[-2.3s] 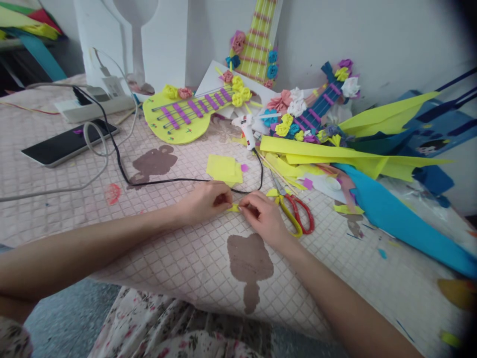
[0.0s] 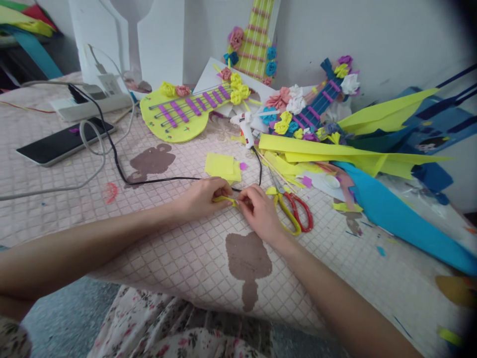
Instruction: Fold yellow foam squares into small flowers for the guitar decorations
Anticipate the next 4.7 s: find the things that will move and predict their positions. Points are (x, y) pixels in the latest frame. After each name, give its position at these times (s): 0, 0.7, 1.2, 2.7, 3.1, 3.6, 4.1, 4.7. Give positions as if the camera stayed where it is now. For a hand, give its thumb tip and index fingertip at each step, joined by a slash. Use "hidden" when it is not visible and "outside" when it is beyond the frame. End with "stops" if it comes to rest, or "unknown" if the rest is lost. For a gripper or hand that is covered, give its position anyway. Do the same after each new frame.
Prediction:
small folded yellow petal: (228, 200) (236, 202) (232, 204) (232, 198) (235, 195) (239, 201) (240, 197) (282, 187)
left hand: (228, 202)/(230, 198) (229, 200)/(230, 202) (229, 200)/(229, 202) (230, 193)/(232, 199) (232, 197)/(230, 203) (233, 196)/(231, 199) (231, 194)/(230, 198) (276, 184)/(276, 182)
right hand: (241, 202)/(239, 203) (234, 205)/(236, 208) (235, 204)/(234, 206) (240, 201)/(241, 205) (242, 199)/(243, 204) (236, 202)/(238, 205) (259, 193)/(255, 197) (284, 208)/(291, 196)

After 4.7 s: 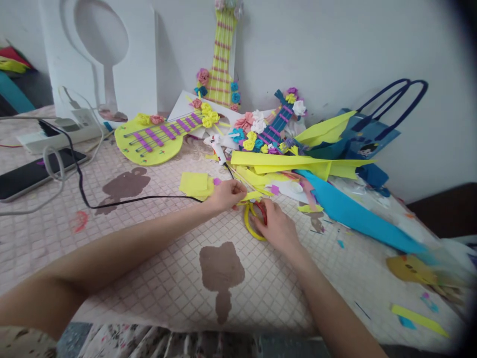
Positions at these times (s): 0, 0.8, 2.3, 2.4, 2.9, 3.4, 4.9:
yellow foam square: (195, 183) (195, 183) (195, 183) (195, 183) (199, 184) (201, 185) (205, 199)
left hand: (245, 195)/(245, 194) (242, 199)/(242, 191) (198, 190)/(198, 191) (193, 191)/(196, 186) (193, 187)/(194, 189) (194, 192)/(199, 194) (204, 209)/(207, 211)
right hand: (256, 216)/(261, 205) (255, 217)/(257, 203) (198, 240)/(201, 244) (198, 240)/(201, 244) (197, 240)/(201, 244) (191, 239)/(195, 242) (214, 224)/(208, 218)

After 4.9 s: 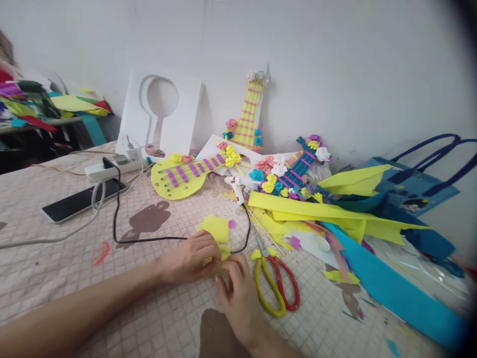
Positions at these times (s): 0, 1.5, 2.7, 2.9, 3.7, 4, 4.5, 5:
yellow foam square: (219, 250) (216, 268) (211, 273) (208, 274) stops
left hand: (216, 261)/(219, 265) (219, 270)/(223, 268) (210, 274)/(211, 276) (208, 269)/(210, 269) (199, 163)/(202, 167) (203, 166)/(203, 170) (203, 166)/(203, 170) (206, 160)/(204, 165)
right hand: (224, 280)/(219, 273) (224, 280)/(221, 268) (219, 283)/(215, 270) (219, 283)/(215, 281) (222, 284)/(219, 287) stops

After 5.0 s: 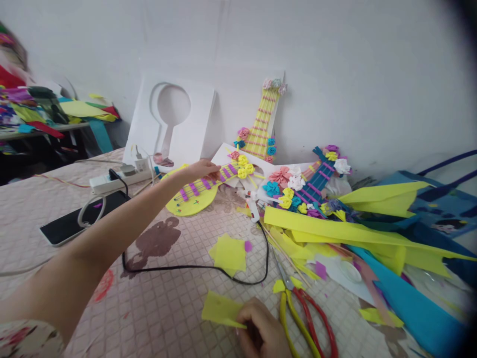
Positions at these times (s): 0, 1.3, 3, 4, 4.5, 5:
yellow foam square: (222, 309) (222, 310) hidden (235, 301) (236, 305) (238, 305)
left hand: (218, 171)/(216, 176) (214, 176)/(217, 176) (205, 243)/(202, 251) (225, 310)/(229, 303) (223, 315)/(228, 306) (228, 307)/(213, 305)

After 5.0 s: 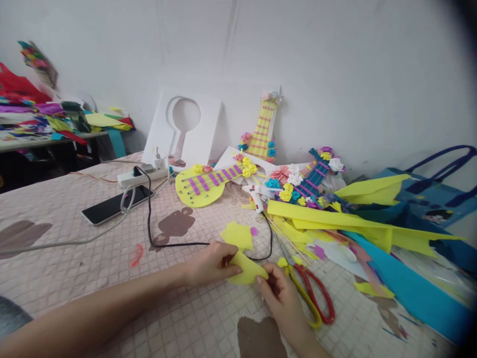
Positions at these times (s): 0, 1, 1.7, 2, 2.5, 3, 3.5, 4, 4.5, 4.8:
yellow foam square: (248, 271) (251, 270) (247, 281) (253, 281) (244, 281) (246, 287) (244, 293) (244, 293) (246, 293) (244, 289)
yellow foam square: (241, 266) (238, 265) (236, 238) stops
left hand: (240, 270)/(227, 270) (247, 265)/(237, 262) (230, 250)/(239, 248) (246, 289)/(245, 287) (240, 279)/(245, 275) (235, 282)/(236, 290) (235, 278)/(250, 269) (236, 284)/(236, 291) (233, 295)/(235, 303) (238, 295)/(234, 299)
right hand: (258, 277)/(258, 280) (262, 272)/(265, 277) (265, 289)/(252, 286) (261, 286)/(253, 284) (264, 285)/(261, 287) (264, 294)/(256, 296) (264, 300)/(254, 289) (263, 301)/(253, 301) (264, 307)/(252, 302) (258, 302)/(256, 305)

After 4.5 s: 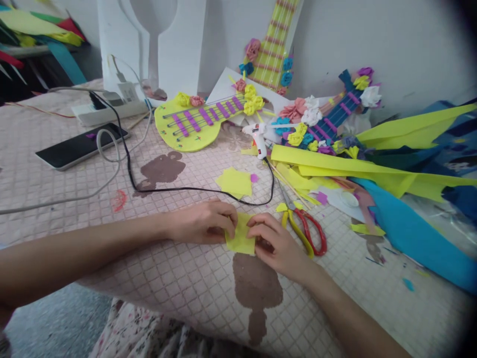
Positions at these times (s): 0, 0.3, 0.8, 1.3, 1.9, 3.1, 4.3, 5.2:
left hand: (227, 236)/(230, 243) (233, 237)/(229, 240) (233, 234)/(229, 235) (231, 234)/(229, 234) (230, 234)/(225, 236) (231, 233)/(229, 233) stops
right hand: (258, 245)/(247, 241) (253, 241)/(251, 244) (251, 240)/(249, 242) stops

